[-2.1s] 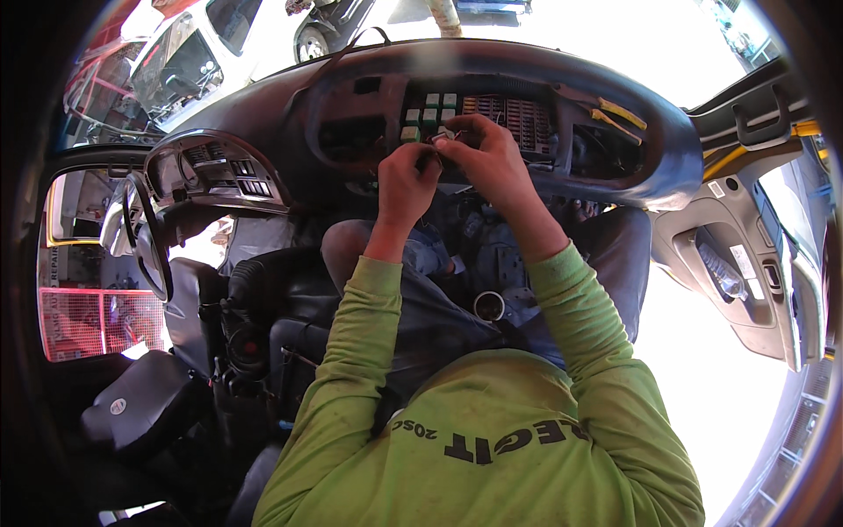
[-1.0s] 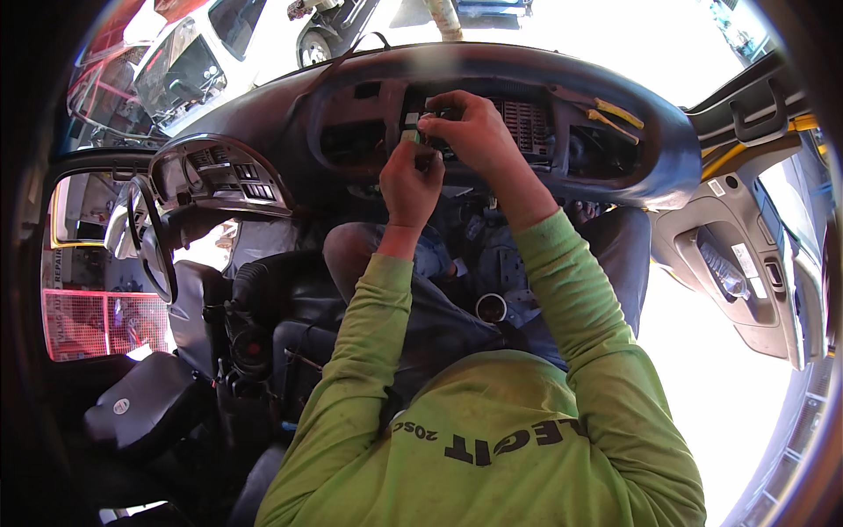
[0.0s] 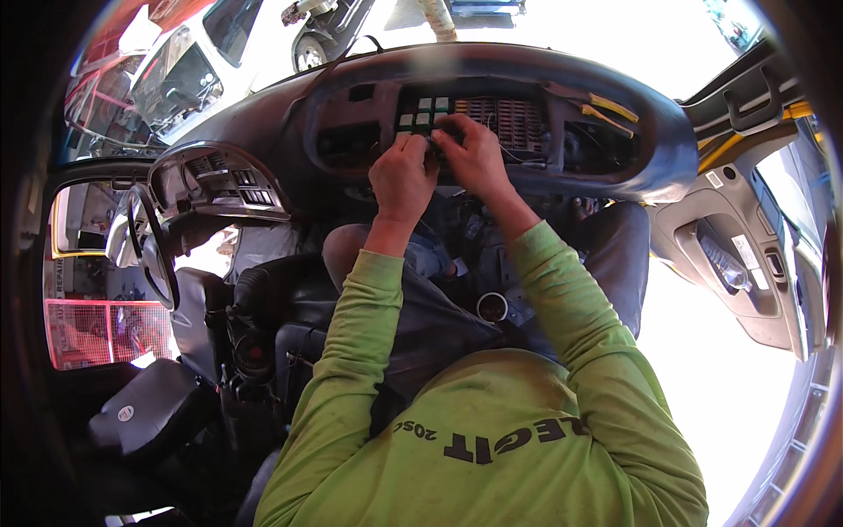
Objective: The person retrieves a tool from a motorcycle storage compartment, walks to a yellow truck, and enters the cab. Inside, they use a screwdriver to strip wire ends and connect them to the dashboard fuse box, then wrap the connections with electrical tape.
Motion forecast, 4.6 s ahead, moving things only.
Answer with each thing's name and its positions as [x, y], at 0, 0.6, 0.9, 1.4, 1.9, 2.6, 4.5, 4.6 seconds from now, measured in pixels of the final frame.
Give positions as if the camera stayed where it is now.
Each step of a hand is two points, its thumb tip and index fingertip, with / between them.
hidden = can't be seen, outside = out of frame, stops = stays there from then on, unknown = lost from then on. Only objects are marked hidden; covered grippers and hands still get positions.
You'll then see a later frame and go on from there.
green electrical tape roll: [435, 145] [446, 140] [447, 171] [439, 147] [437, 140] hidden [498, 119] [493, 115]
left hand: [431, 156]/[424, 152] [435, 157]/[432, 152] [427, 155]/[427, 153] [425, 149]/[420, 144] [432, 157]/[429, 154] [449, 158]/[451, 163] [395, 173]/[397, 185] [390, 166]/[393, 179]
right hand: [435, 142]/[438, 129] [456, 131]/[455, 124] [454, 159]/[451, 159] [439, 146]/[445, 130] [449, 134]/[449, 126] [453, 167]/[461, 157] [487, 113]/[494, 91] [482, 117]/[490, 97]

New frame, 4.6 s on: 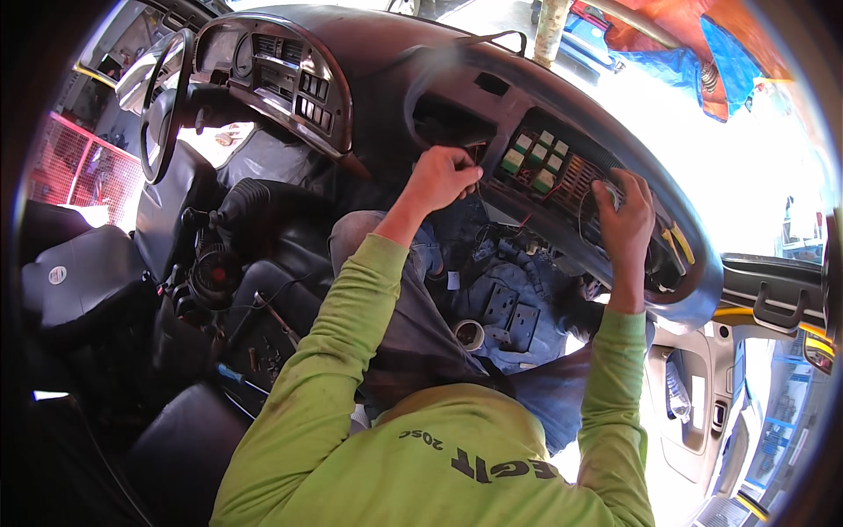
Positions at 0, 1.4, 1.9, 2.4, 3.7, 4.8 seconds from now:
black wire bundle: hidden hidden [510, 126] [485, 148] [489, 145] hidden
left hand: [479, 170]/[472, 182] [491, 116]/[491, 122] [508, 116]/[511, 120] [479, 154]/[479, 150] [477, 172]/[483, 146] [440, 126]/[446, 118]
right hand: [596, 189]/[610, 176] [483, 212]/[483, 202] [530, 172]/[528, 174] [537, 192]/[539, 197] [517, 190]/[525, 201] [495, 180]/[510, 177]

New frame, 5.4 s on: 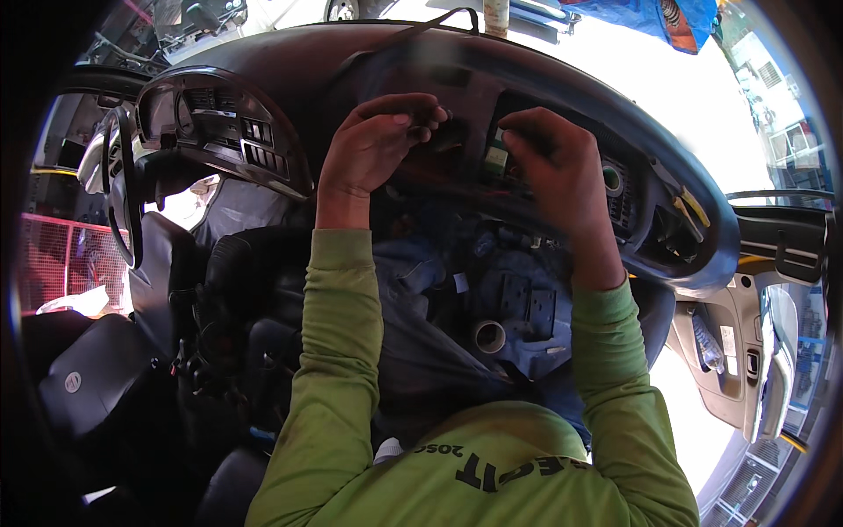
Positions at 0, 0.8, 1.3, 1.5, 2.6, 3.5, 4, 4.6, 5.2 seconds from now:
black wire bundle: [444, 116] [469, 119] [455, 134] [449, 137] [454, 130] [449, 133] stops
left hand: [398, 122]/[421, 101] [465, 117]/[468, 110] [446, 135]/[447, 133] [435, 138]/[436, 139] [450, 138]/[452, 140] [450, 137]/[455, 139] [445, 138]/[445, 141] [449, 143]/[450, 141] [460, 152]/[455, 143]
right hand: [509, 137]/[507, 126] [474, 116]/[481, 117] [481, 122]/[488, 121] [470, 133]/[476, 130] [467, 123]/[470, 119] [459, 131]/[441, 123] [461, 133]/[462, 126] [468, 131]/[453, 124] [469, 136]/[458, 137]

